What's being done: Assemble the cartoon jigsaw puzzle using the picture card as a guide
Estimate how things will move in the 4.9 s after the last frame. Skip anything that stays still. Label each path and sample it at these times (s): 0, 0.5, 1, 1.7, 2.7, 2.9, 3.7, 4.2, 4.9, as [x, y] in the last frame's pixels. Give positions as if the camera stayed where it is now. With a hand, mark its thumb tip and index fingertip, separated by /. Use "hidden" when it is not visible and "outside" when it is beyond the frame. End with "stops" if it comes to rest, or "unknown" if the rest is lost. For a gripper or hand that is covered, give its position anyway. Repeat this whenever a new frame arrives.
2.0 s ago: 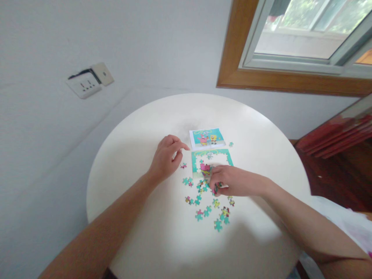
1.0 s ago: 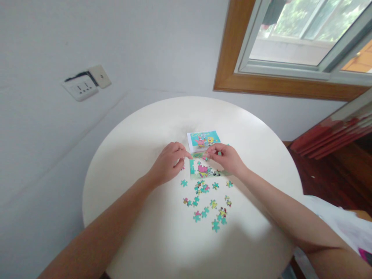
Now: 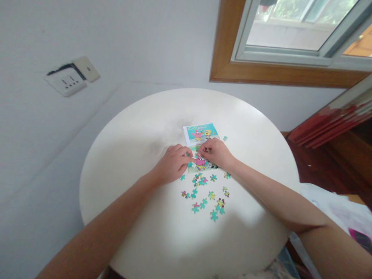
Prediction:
left hand: [185, 162]/[199, 163] [185, 163]/[201, 162] [186, 163]/[201, 162] [185, 163]/[200, 162] [186, 162]/[200, 162] [186, 162]/[199, 162] [191, 160]/[199, 154] [190, 160]/[199, 153] [183, 151]/[194, 146]
right hand: [200, 153]/[199, 153] [202, 149]/[199, 151] [200, 149]/[200, 151] [207, 151]/[206, 154] [200, 147]/[201, 149] [202, 144]/[200, 146] [207, 161]/[202, 153] [208, 158]/[201, 154] [209, 155]/[201, 150]

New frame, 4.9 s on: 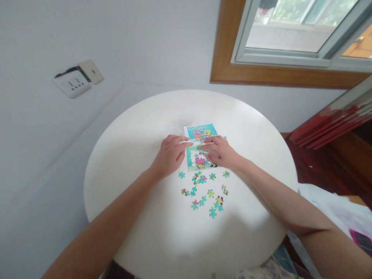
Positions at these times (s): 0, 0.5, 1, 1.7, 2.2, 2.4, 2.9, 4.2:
pink cartoon face puzzle piece: hidden [179, 160] [179, 160] [179, 160] [179, 160] [178, 161] [180, 157] [196, 148]
left hand: [183, 150]/[194, 145] [177, 147]/[187, 144] [181, 152]/[192, 149] [177, 162]/[178, 158] [174, 163]/[174, 157] [174, 163]/[174, 158] [179, 162]/[176, 162] [196, 151]/[194, 151]
right hand: [208, 154]/[201, 149] [205, 183]/[205, 178] [202, 181]/[205, 179] [206, 181]/[208, 180] [182, 162]/[178, 157] [182, 161]/[178, 159] [185, 158]/[181, 154] [206, 155]/[200, 152]

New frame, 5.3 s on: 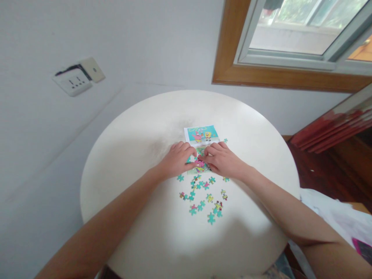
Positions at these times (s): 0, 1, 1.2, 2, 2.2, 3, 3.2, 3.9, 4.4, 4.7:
pink and teal puzzle piece: [206, 185] [206, 185] [206, 185] [206, 185] [206, 185] [206, 185] [206, 185] [206, 185] [207, 187] [202, 174]
left hand: [197, 163]/[195, 157] [198, 164]/[198, 157] [198, 164]/[199, 157] [199, 165]/[199, 158] [199, 164]/[199, 158] [197, 162]/[198, 157] [183, 147]/[185, 145] [176, 144]/[181, 142] [178, 145]/[183, 143] [191, 158]/[195, 157]
right hand: [207, 164]/[201, 161] [211, 160]/[200, 160] [213, 159]/[204, 158] [211, 158]/[205, 159] [210, 162]/[205, 161] [211, 159]/[205, 160] [211, 159]/[204, 161] [211, 160]/[203, 160] [208, 190]/[208, 189] [202, 175]/[204, 174]

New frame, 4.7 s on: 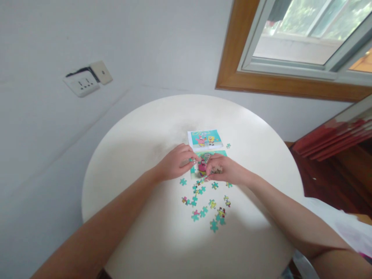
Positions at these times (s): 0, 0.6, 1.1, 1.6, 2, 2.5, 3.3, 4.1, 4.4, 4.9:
pink and teal puzzle piece: [205, 178] [200, 160] [197, 163] stops
left hand: [195, 162]/[198, 161] [197, 161]/[195, 163] [194, 162]/[193, 162] [193, 164]/[191, 162] [194, 162]/[192, 159] [194, 161]/[191, 159] stops
right hand: [205, 180]/[207, 178] [206, 160]/[202, 162] [205, 166]/[201, 167] [205, 168]/[201, 170] [205, 169]/[201, 170] [205, 168]/[201, 170] [204, 169]/[197, 166] [196, 204]/[190, 199] [201, 222]/[193, 214] [198, 218]/[194, 216]

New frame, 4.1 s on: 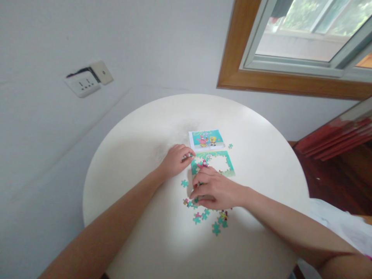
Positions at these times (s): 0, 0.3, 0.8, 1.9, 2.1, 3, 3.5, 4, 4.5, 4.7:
teal puzzle piece with pink patch: [197, 218] [197, 218] [197, 219] [204, 161] [203, 162] [199, 166] [200, 162] stops
left hand: [193, 158]/[194, 157] [192, 158]/[194, 157] [192, 157]/[194, 157] [199, 162]/[197, 164] [198, 164]/[196, 166] [196, 166]/[193, 168] [199, 158]/[196, 158] [198, 158]/[195, 157] [198, 158]/[193, 155] [198, 157]/[196, 155]
right hand: [198, 206]/[192, 201] [203, 225]/[195, 217] [200, 222]/[196, 220] [207, 162]/[205, 162] [210, 163]/[205, 165] [208, 168]/[202, 168] stops

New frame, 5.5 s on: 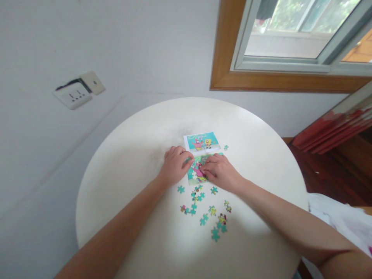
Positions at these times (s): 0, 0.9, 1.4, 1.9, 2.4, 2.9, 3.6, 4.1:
pink and yellow puzzle piece: [183, 208] [183, 208] [183, 208] [183, 208] [183, 208] [183, 208] [188, 193] [213, 164]
left hand: [192, 161]/[192, 159] [192, 165]/[192, 162] [190, 163]/[196, 162] [188, 162]/[195, 162] [183, 157]/[190, 156] [180, 155]/[188, 154] [180, 156]/[188, 155] [189, 164]/[198, 164]
right hand: [205, 172]/[200, 173] [205, 172]/[200, 174] [205, 171]/[200, 173] [205, 172]/[200, 173] [201, 177]/[196, 176] [185, 217]/[184, 204] [188, 194]/[188, 192] [214, 165]/[216, 169]

